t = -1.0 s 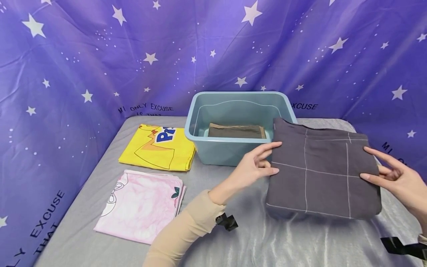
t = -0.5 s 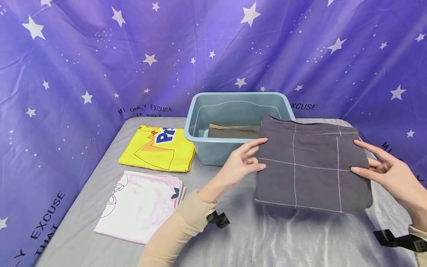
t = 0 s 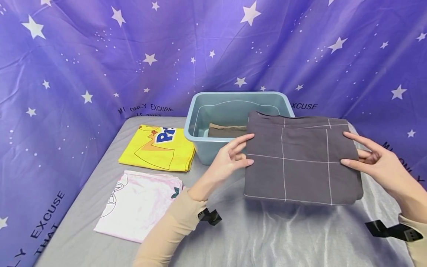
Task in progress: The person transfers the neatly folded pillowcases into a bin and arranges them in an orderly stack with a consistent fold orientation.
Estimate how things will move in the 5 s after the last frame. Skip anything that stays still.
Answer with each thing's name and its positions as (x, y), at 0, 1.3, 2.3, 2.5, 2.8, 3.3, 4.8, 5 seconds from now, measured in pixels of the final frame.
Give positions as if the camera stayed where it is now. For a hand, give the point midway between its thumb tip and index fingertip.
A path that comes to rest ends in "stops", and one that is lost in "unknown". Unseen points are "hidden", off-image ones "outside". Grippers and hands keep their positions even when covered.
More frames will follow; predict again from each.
dark gray checked pillowcase: (302, 159) (267, 148) (259, 137) (257, 135) (255, 132) (252, 126) (247, 115) (246, 114)
left hand: (256, 149) (222, 139) (214, 128) (214, 126) (212, 123) (211, 117) (209, 104) (209, 103)
right hand: (348, 148) (309, 132) (296, 119) (295, 117) (293, 113) (289, 106) (279, 95) (278, 94)

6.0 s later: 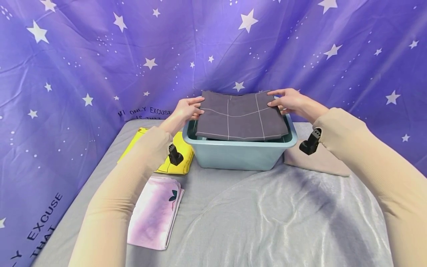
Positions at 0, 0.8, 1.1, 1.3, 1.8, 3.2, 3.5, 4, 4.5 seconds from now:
dark gray checked pillowcase: (241, 116) (242, 119) (242, 119) (242, 120) (234, 131) stops
left hand: (207, 105) (208, 109) (208, 110) (208, 111) (205, 109) (218, 112) (221, 115) (230, 125) (242, 135)
right hand: (271, 97) (270, 103) (270, 104) (271, 105) (275, 104) (290, 111) (296, 116) (305, 123) (315, 129)

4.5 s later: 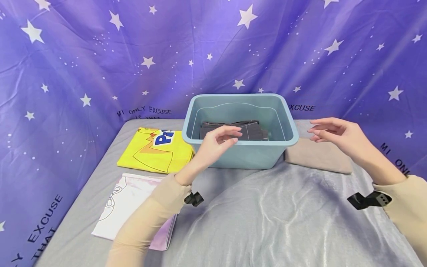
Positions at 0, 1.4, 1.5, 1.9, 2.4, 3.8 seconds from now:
left hand: (242, 135) (275, 166) (277, 167) (284, 172) (293, 176) (300, 167)
right hand: (317, 127) (335, 147) (335, 148) (338, 151) (341, 154) (349, 154)

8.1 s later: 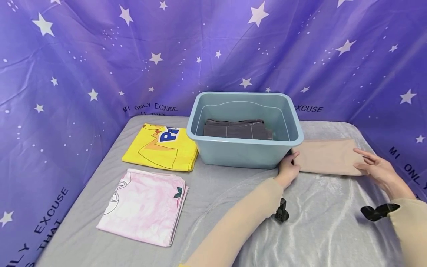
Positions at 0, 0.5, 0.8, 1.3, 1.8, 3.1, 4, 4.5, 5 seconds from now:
beige folded pillowcase: (327, 157) (332, 161) (335, 163) (339, 163) (344, 161) (330, 143) (304, 135) (287, 131) (272, 127)
left hand: (303, 161) (311, 168) (313, 169) (317, 167) (324, 166) (305, 148) (278, 138) (260, 133) (244, 127)

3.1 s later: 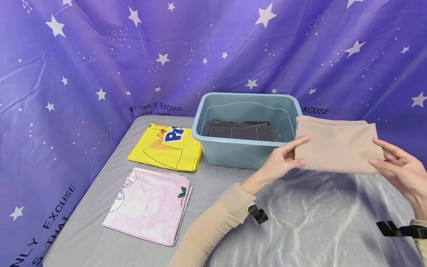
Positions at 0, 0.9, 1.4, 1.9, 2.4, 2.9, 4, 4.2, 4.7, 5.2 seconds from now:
beige folded pillowcase: (338, 145) (311, 137) (293, 132) (278, 128) (268, 124) (262, 119) (256, 113) (255, 113) (255, 116) (254, 123)
left hand: (312, 151) (284, 140) (266, 134) (250, 128) (238, 122) (233, 114) (227, 106) (226, 106) (226, 109) (222, 109)
right hand: (378, 151) (353, 139) (335, 134) (320, 132) (309, 126) (301, 118) (292, 109) (292, 110) (290, 113) (289, 114)

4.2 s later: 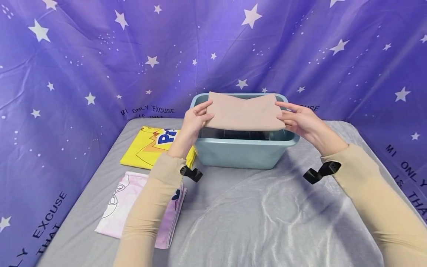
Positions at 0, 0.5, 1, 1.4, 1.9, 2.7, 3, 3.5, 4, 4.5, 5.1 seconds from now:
beige folded pillowcase: (244, 113) (244, 116) (243, 123) (240, 133) stops
left hand: (216, 107) (216, 110) (212, 110) (208, 111) (202, 115) (193, 127) (187, 132) (179, 143) (174, 149) (166, 155) (154, 162)
right hand: (281, 109) (278, 112) (278, 113) (274, 116) (271, 121) (261, 133) (256, 138) (246, 148) (233, 157) (222, 162) (210, 169)

